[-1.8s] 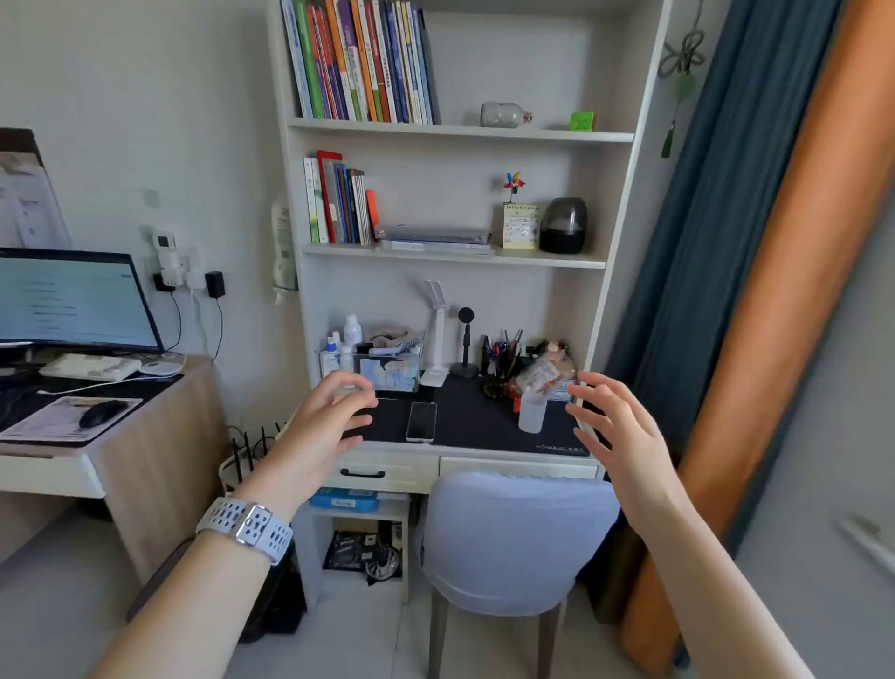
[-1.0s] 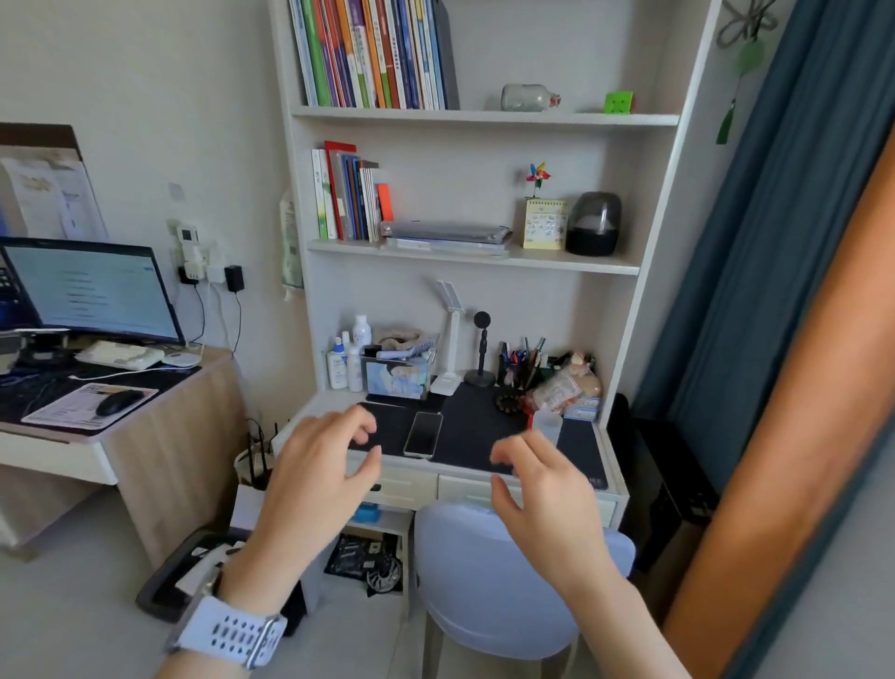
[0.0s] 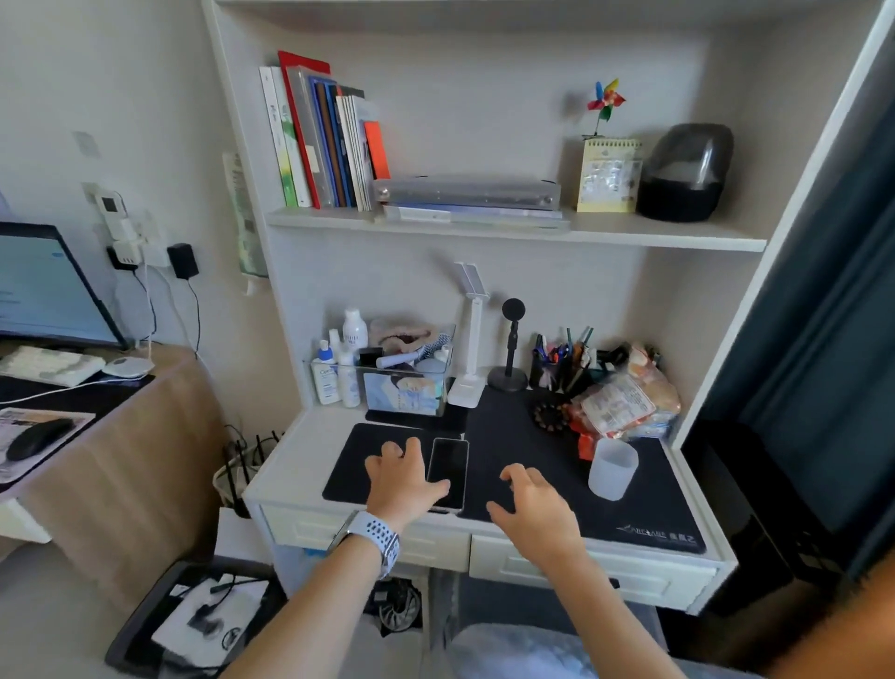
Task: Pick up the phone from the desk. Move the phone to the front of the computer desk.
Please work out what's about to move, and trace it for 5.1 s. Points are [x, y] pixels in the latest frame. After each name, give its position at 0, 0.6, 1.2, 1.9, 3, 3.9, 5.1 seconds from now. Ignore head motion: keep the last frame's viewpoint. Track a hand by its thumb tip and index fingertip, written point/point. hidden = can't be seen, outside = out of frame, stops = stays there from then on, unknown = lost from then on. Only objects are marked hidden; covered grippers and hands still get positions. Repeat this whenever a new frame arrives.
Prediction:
smartphone: [447, 473] [450, 471] [454, 444] [119, 388] outside outside outside
white charging cable: [67, 388] [67, 388] [67, 388] [67, 388] [67, 388] [67, 388] [77, 368]
left hand: [448, 481]/[418, 455] [462, 470]/[430, 447] [456, 438]/[448, 433] [106, 393]/[107, 375] outside outside outside
right hand: [488, 498]/[502, 472] [469, 476]/[481, 470] [465, 446]/[456, 442] [137, 392]/[118, 373] outside outside outside

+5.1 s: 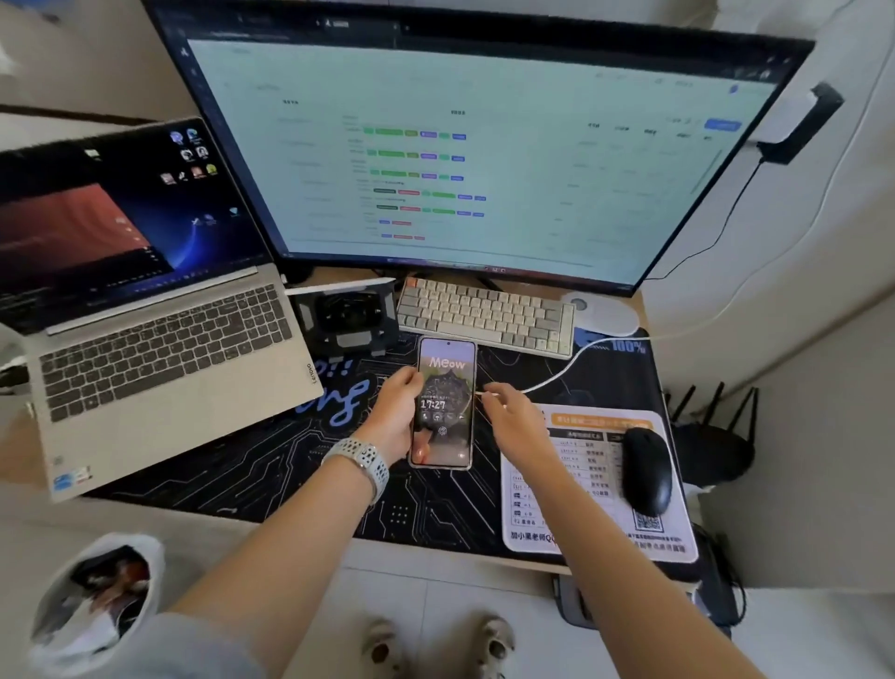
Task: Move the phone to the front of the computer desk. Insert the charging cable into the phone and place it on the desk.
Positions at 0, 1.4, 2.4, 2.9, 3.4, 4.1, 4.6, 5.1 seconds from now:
smartphone: [443, 403] [475, 304] [481, 308] [481, 309] [486, 303] [514, 312] [495, 372] [484, 414]
white charging cable: [608, 340] [654, 328] [682, 332] [691, 332] [692, 326] [687, 334] [675, 358] [661, 372]
left hand: [422, 377]/[434, 382] [442, 295]/[451, 285] [452, 304]/[459, 305] [452, 300]/[461, 301] [449, 289]/[462, 287] [490, 278]/[501, 279] [464, 322]/[467, 333] [470, 372]/[475, 382]
right hand: [485, 392]/[483, 386] [521, 371]/[531, 401] [514, 336]/[508, 364] [512, 344]/[505, 371] [514, 352]/[510, 377] [544, 320]/[532, 326] [521, 387]/[510, 388] [505, 420]/[503, 422]

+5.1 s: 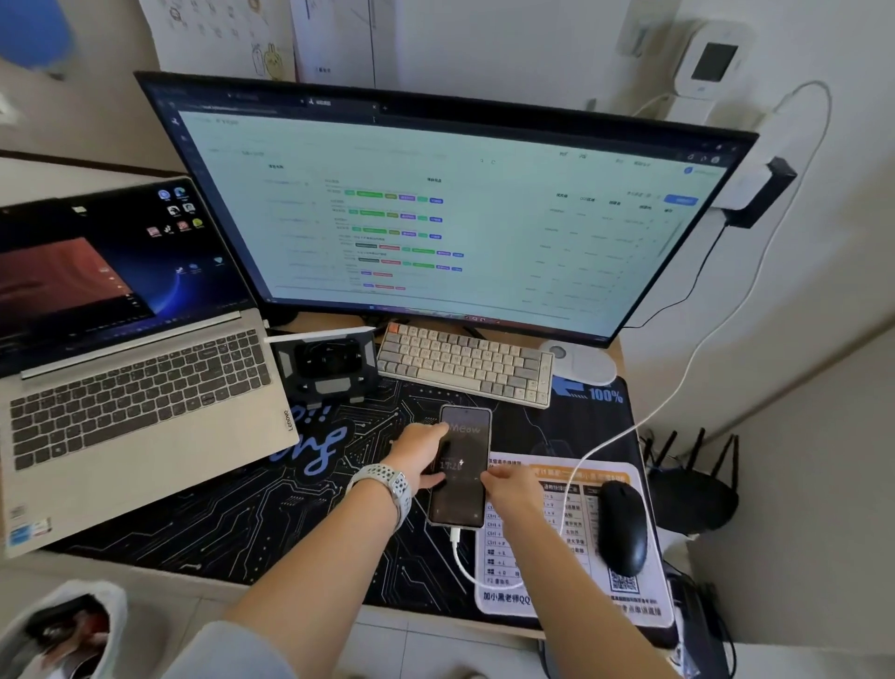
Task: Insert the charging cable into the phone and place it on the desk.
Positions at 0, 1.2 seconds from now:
right hand: [481, 472]/[480, 474] [469, 483]/[469, 490]

